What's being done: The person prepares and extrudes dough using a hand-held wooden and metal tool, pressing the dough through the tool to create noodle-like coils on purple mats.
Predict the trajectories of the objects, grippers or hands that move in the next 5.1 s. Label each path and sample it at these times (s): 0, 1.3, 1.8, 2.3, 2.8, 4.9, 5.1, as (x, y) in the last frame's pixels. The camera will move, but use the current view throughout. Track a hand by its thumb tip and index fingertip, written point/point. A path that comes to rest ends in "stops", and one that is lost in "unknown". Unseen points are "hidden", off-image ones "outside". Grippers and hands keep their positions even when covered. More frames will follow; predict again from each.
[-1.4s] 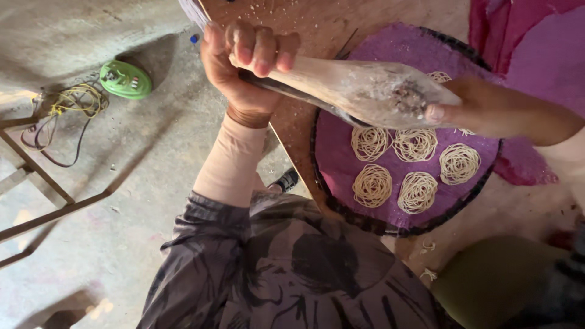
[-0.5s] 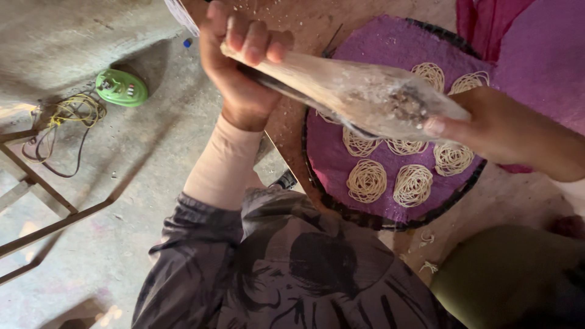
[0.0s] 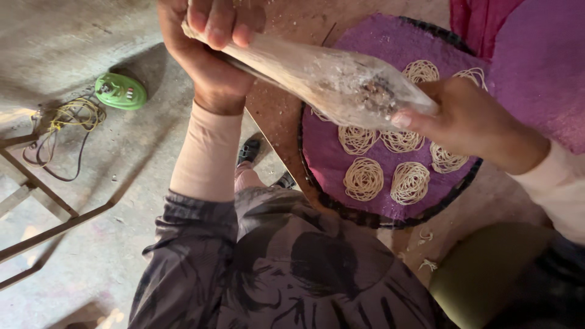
wooden press plunger with white piston: (356, 90) (396, 55) (414, 52) (430, 41) (439, 41) (440, 35) (464, 42)
wooden press base with metal barrel: (297, 94) (343, 61) (359, 62) (365, 69) (400, 64) (363, 10) (397, 28)
left hand: outside/(198, 32) (334, 92)/(334, 81) (310, 94)/(295, 85) unknown
right hand: (396, 116)/(412, 119) (426, 90)/(420, 64) (450, 88)/(433, 72) (487, 78)/(454, 92) (469, 51)/(487, 75) (475, 59)/(488, 70) (504, 66)/(497, 78)

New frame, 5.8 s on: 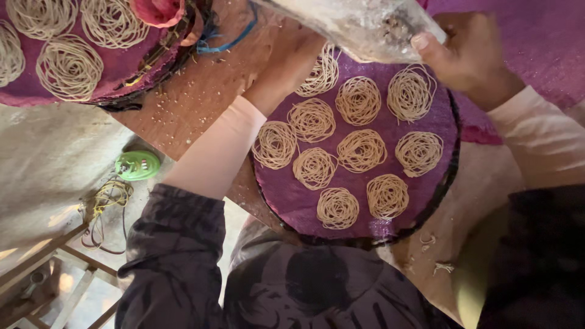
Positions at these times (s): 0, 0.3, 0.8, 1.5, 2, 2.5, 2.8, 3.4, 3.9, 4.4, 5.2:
wooden press plunger with white piston: (379, 26) (382, 21) (293, 45) (427, 145) (515, 186) (438, 144) (420, 186) (396, 220) (410, 249) (481, 186) (451, 72)
wooden press base with metal barrel: hidden hidden hidden (315, 138) (358, 163) (285, 143) (311, 216) (293, 131) (380, 134) (429, 73) (369, 148)
small red plastic mold: hidden hidden hidden hidden hidden (370, 164) (365, 168) (358, 176) (423, 194) (499, 151) hidden
left hand: (319, 40)/(312, 50) (301, 55)/(313, 45) (329, 79)/(331, 39) (315, 148)/(324, 115) (362, 182)/(367, 162) (375, 125)/(367, 75) (352, 200)/(362, 157) (331, 181)/(336, 148) (393, 176)/(400, 150) (444, 92)/(484, 81) (410, 68)/(401, 105)
right hand: (415, 41)/(428, 44) (422, 35)/(441, 49) (362, 57)/(386, 54) (415, 106)/(433, 77) (558, 158)/outside (495, 187)/(506, 167) (537, 219)/(544, 219) (418, 237)/(411, 234) (411, 273)/(441, 219) outside outside

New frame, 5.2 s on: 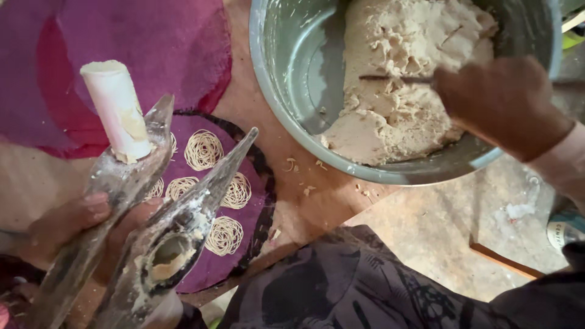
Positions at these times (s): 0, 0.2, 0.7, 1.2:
wooden press plunger with white piston: (126, 164) (126, 167) (161, 129) (178, 23)
wooden press base with metal barrel: (169, 251) (165, 260) (210, 216) (253, 75)
long dark dough spatula: (457, 82) (455, 134) (447, 149) (464, 73)
small lump of dough: hidden hidden (383, 129) (368, 25)
left hand: (98, 205)/(139, 213) (100, 215)/(150, 228) (150, 199)/(114, 170) (233, 30)/(203, 17)
right hand: (454, 90)/(469, 83) (431, 134)/(441, 130) (418, 149)/(430, 152) (486, 69)/(462, 83)

